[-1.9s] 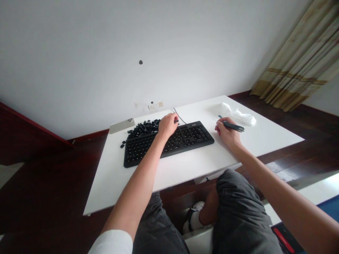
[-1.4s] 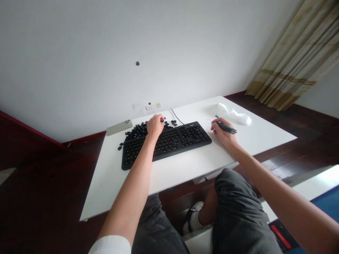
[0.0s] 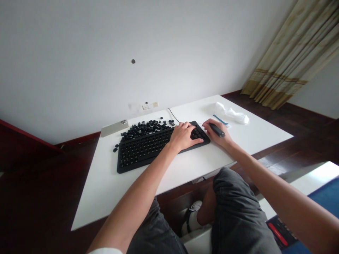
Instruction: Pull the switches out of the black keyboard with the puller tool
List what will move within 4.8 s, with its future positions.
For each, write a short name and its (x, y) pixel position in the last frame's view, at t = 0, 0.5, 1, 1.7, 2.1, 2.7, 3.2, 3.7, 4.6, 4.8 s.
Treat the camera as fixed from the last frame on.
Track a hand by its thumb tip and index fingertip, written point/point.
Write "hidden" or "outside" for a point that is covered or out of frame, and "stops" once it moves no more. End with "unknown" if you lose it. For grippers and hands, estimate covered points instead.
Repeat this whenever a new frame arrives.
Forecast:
black-handled wire puller tool: (215, 129) (208, 124) (201, 123) (207, 138) (208, 138) (208, 136) (209, 137) stops
left hand: (203, 140)/(195, 130) (203, 140)/(195, 131) (203, 140)/(193, 128) (203, 140)/(197, 129) (202, 140)/(197, 128) (198, 133)/(200, 125) (198, 134)/(201, 126) (199, 133)/(202, 128) (200, 132)/(202, 128) (201, 131)/(201, 127)
right hand: (204, 125)/(204, 128) (201, 125)/(202, 128) (202, 125)/(199, 128) (200, 135)/(199, 135) (199, 136)/(197, 134) (198, 130)/(196, 133) (198, 131)/(197, 135) (199, 131)/(196, 135) (199, 130)/(197, 132) (201, 129)/(198, 130)

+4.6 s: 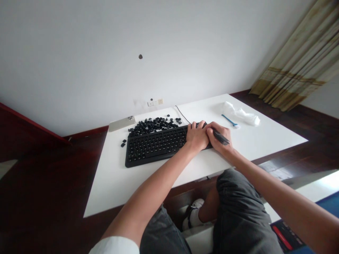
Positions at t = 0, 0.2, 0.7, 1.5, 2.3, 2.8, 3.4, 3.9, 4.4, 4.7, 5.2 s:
black-handled wire puller tool: (219, 137) (221, 136) (222, 136) (222, 136) (232, 130) (235, 128) (231, 127) (231, 126) (231, 123) (230, 118) (224, 115)
left hand: (209, 131)/(210, 127) (210, 129)/(210, 126) (211, 131)/(212, 124) (210, 131)/(212, 126) (215, 130)/(213, 126) (198, 117)/(195, 118) (176, 121)/(176, 120) (219, 142)/(208, 129) (220, 147)/(209, 131) stops
right hand: (209, 129)/(206, 130) (210, 128)/(207, 129) (211, 128)/(207, 130) (210, 129)/(207, 132) (221, 123)/(217, 127) (223, 121)/(218, 124) (220, 122)/(218, 123) (219, 120)/(219, 121) (215, 121)/(217, 122) (214, 122)/(216, 122) (212, 124)/(213, 123)

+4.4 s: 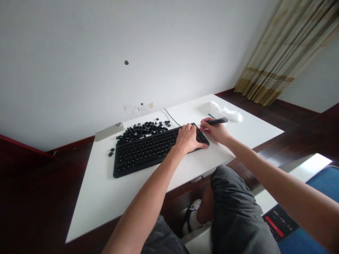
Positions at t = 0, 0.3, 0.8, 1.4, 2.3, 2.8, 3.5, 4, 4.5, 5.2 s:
black-handled wire puller tool: (215, 122) (212, 118) (208, 116) (202, 113) (204, 127) (210, 134) (208, 133) (209, 134) (215, 138) (219, 122)
left hand: (207, 146)/(196, 132) (207, 146)/(196, 132) (207, 146)/(196, 131) (207, 143)/(196, 130) (207, 143)/(195, 130) (206, 138)/(200, 131) (203, 133)/(202, 127) (202, 133)/(203, 127) (202, 133)/(204, 128) (189, 124)/(187, 123)
right hand: (200, 122)/(202, 123) (199, 123)/(201, 122) (197, 125)/(199, 124) (193, 125)/(195, 124) (203, 130)/(200, 132) (202, 135)/(201, 134) (199, 130)/(200, 132) (201, 129)/(200, 130) (203, 130)/(205, 135) (211, 117)/(209, 119)

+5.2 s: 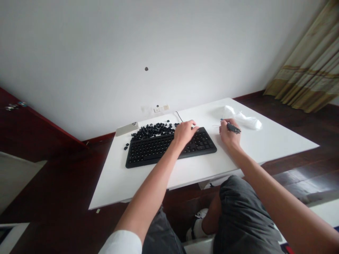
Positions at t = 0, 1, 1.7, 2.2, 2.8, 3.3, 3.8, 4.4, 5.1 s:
black-handled wire puller tool: (231, 128) (226, 129) (222, 131) (219, 126) (205, 117) (202, 120) (209, 125) (217, 144) (221, 146)
left hand: (198, 127)/(196, 126) (207, 154)/(205, 128) (207, 151)/(201, 137) (207, 151)/(202, 136) (207, 150)/(202, 136) (207, 150)/(200, 135) (207, 150)/(200, 136) (208, 144)/(206, 132) (206, 139)/(211, 133)
right hand: (222, 122)/(220, 124) (214, 123)/(215, 125) (208, 126)/(210, 130) (205, 127)/(207, 131) (197, 125)/(203, 123) (196, 135)/(201, 134) (199, 136)/(204, 136) (206, 140)/(203, 136) (207, 142)/(205, 141)

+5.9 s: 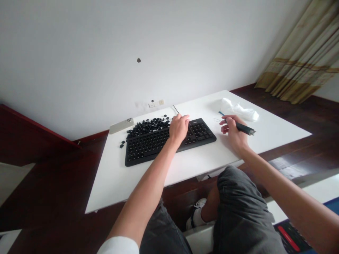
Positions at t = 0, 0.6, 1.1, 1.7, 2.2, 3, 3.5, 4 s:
black-handled wire puller tool: (241, 127) (230, 128) (232, 123) (218, 117) (211, 117) (216, 140) (217, 143) (217, 145)
left hand: (189, 119)/(190, 116) (188, 124)/(186, 124) (205, 142)/(200, 134) (204, 139)/(200, 134) (204, 139)/(198, 130) (205, 138)/(204, 132) (206, 138)/(212, 128) (204, 138)/(211, 131)
right hand: (227, 118)/(221, 119) (214, 123)/(213, 124) (210, 125)/(211, 127) (202, 130)/(205, 130) (201, 131)/(204, 130) (204, 137)/(206, 139) stops

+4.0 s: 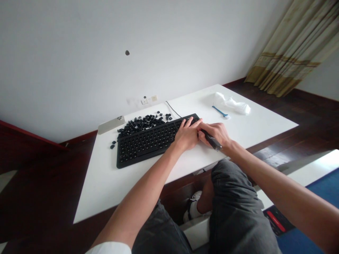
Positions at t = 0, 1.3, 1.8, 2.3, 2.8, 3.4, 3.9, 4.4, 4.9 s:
black-handled wire puller tool: (211, 140) (230, 120) (221, 121) (224, 120) (226, 118) (217, 108) (210, 109) (208, 111) (216, 110)
left hand: (199, 134)/(205, 127) (202, 127)/(200, 121) (164, 117)/(161, 116) (198, 128)/(192, 124) (205, 136)/(199, 129) (206, 133)/(202, 128) (205, 132)/(201, 128) (204, 131)/(205, 133) (208, 133)/(202, 127)
right hand: (200, 133)/(200, 134) (214, 114)/(210, 119) (207, 116)/(206, 122) (208, 113)/(210, 121) (208, 115)/(209, 121) (201, 119)/(212, 122) (198, 122)/(209, 121) (195, 122)/(205, 122) (201, 120)/(211, 121)

